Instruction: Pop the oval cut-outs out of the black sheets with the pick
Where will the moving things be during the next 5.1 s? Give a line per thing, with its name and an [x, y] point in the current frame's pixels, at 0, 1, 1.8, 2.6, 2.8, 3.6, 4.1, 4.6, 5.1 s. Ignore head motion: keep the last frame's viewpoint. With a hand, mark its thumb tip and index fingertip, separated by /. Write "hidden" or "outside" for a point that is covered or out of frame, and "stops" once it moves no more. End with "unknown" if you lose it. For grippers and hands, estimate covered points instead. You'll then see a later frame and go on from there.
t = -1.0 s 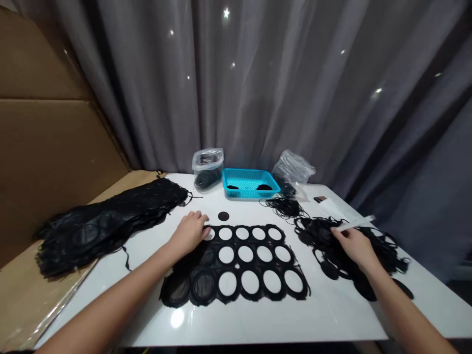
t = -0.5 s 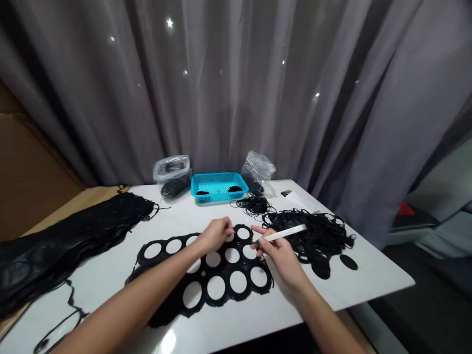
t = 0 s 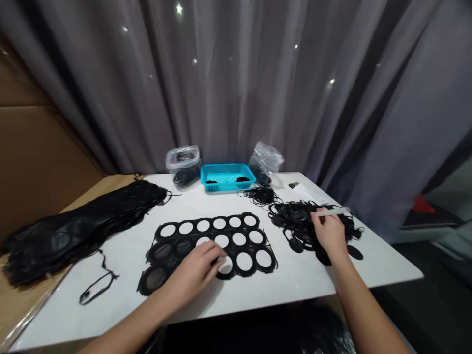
white pick: [253, 224] [194, 236] [188, 253] [173, 239] [173, 239] [171, 255] [168, 266] [180, 232] [194, 263]
black oval cut-out: [155, 278] [155, 278] [155, 278] [155, 278] [155, 278] [155, 278] [152, 291] [166, 254] hidden
left hand: [222, 258]/[229, 257] [179, 281]/[182, 262] [178, 282]/[181, 262] [164, 286]/[163, 268] [164, 286]/[163, 268] [155, 314]/[158, 299] [152, 325]/[157, 305] [147, 323]/[156, 306] [175, 320]/[180, 294]

